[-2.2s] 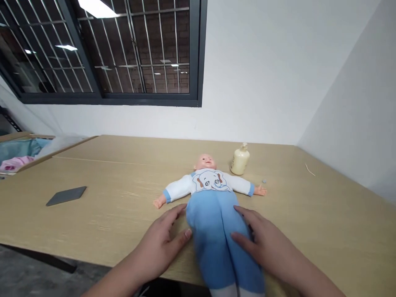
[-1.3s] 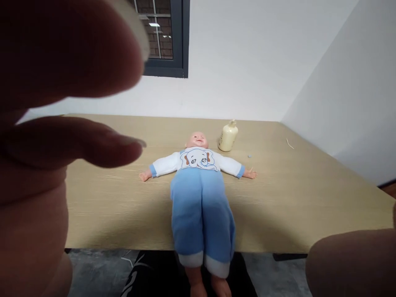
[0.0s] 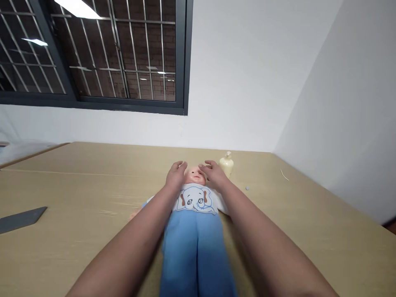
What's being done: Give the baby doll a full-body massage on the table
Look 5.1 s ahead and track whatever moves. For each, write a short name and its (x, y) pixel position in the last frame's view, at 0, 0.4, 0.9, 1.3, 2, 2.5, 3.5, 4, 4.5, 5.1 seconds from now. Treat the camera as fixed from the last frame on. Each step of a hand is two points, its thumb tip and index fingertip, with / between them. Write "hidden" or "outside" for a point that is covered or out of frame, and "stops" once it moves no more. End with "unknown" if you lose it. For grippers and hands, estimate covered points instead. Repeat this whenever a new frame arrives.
right hand: (200, 167)/(204, 164) (197, 173)/(200, 169) (201, 176)/(201, 168) (199, 174)/(200, 169) (199, 175)/(200, 169) (200, 174)/(200, 169) (200, 174)/(200, 168) (198, 174)/(200, 168) (201, 176)/(200, 168) (199, 173)/(200, 168)

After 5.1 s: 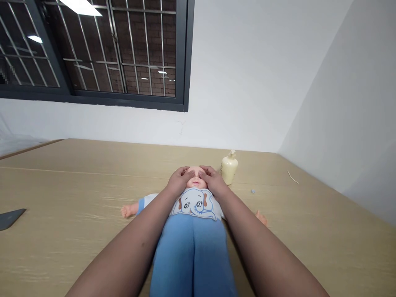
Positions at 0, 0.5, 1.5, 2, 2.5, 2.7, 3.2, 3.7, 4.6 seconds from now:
left hand: (195, 172)/(192, 170) (194, 172)/(192, 170) (198, 187)/(194, 167) (194, 180)/(189, 168) (194, 178)/(189, 167) (195, 184)/(189, 166) (191, 179)/(188, 167) (195, 183)/(189, 165) (195, 184)/(189, 165)
right hand: (199, 173)/(199, 168) (198, 175)/(199, 167) (196, 187)/(202, 166) (193, 183)/(202, 164) (199, 179)/(201, 167) (194, 184)/(202, 166) (201, 178)/(199, 169) (195, 185)/(201, 167) (193, 186)/(197, 169)

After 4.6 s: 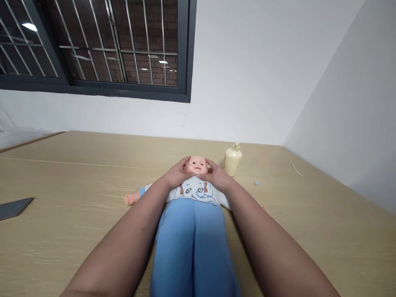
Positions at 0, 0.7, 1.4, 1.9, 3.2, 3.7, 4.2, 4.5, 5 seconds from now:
baby doll in blue and white outfit: (194, 210) (194, 211) (194, 211) (194, 212) (195, 210) (184, 219) stops
left hand: (198, 176)/(191, 157) (199, 176)/(190, 157) (195, 171)/(191, 158) (195, 175)/(190, 157) (193, 164)/(190, 159) (217, 149)/(212, 146) (234, 139)/(237, 147) (222, 139)/(227, 146) (162, 136)/(182, 137)
right hand: (196, 177)/(200, 161) (196, 176)/(201, 158) (202, 171)/(202, 161) (200, 175)/(202, 159) (206, 164)/(200, 164) (242, 149)/(237, 142) (236, 156)/(233, 144) (231, 154)/(234, 141) (167, 190)/(171, 157)

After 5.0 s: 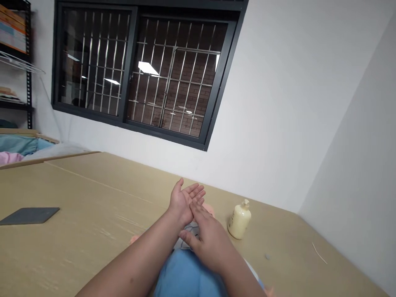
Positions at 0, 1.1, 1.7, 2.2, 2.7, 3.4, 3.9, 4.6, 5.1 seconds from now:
baby doll in blue and white outfit: (183, 261) (183, 261) (183, 261) (183, 261) (183, 261) (183, 261) (183, 261) (183, 261) (199, 271)
left hand: (183, 180)/(198, 184) (188, 181)/(202, 184) (185, 179)/(200, 182) (179, 177)/(194, 180) (176, 175)/(193, 178) (178, 175)/(193, 178) (185, 183)/(197, 188) (163, 221)/(161, 218) (206, 236)/(211, 229)
right hand: (179, 234)/(187, 201) (177, 237)/(190, 195) (172, 247)/(189, 195) (169, 257)/(183, 203) (172, 245)/(186, 201) (168, 252)/(183, 201) (171, 239)/(184, 207) (239, 258)/(232, 249) outside/(204, 263)

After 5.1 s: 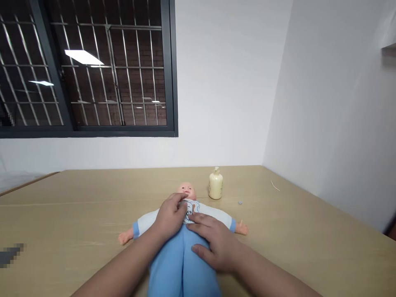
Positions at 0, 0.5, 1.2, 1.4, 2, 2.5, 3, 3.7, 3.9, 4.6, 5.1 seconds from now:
left hand: (185, 206)/(188, 199) (175, 193)/(183, 193) (209, 243)/(211, 216) (193, 223)/(189, 204) (186, 227)/(180, 205) (187, 228)/(174, 198) (197, 248)/(201, 213) (186, 237)/(182, 204) (186, 239)/(181, 207) (191, 259)/(200, 219) (189, 241)/(177, 203)
right hand: (195, 253)/(187, 225) (177, 260)/(169, 222) (199, 215)/(194, 202) (197, 218)/(194, 202) (166, 265)/(162, 222) (198, 221)/(194, 200) (200, 237)/(195, 200) (176, 276)/(166, 221) (170, 280)/(165, 219) (198, 225)/(195, 202) (200, 229)/(194, 202)

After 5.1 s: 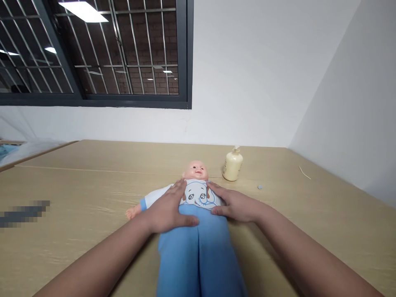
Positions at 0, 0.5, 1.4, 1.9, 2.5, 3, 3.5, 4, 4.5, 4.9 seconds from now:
baby doll in blue and white outfit: (197, 215) (197, 215) (196, 216) (197, 215) (197, 210) (196, 208) (197, 211) (197, 208) stops
left hand: (199, 225)/(187, 182) (197, 227)/(193, 186) (193, 217)/(184, 184) (163, 207)/(166, 190) (149, 198)/(143, 201) (144, 191)/(138, 200) (142, 197)/(144, 195) (145, 191)/(144, 193) (145, 195)/(146, 190) (143, 194)/(145, 190)
right hand: (212, 213)/(206, 183) (184, 266)/(175, 204) (211, 203)/(207, 185) (227, 213)/(226, 190) (247, 207)/(250, 198) (254, 194)/(255, 198) (254, 198)/(249, 194) (251, 195)/(252, 197) (254, 192)/(250, 187) (253, 200)/(255, 200)

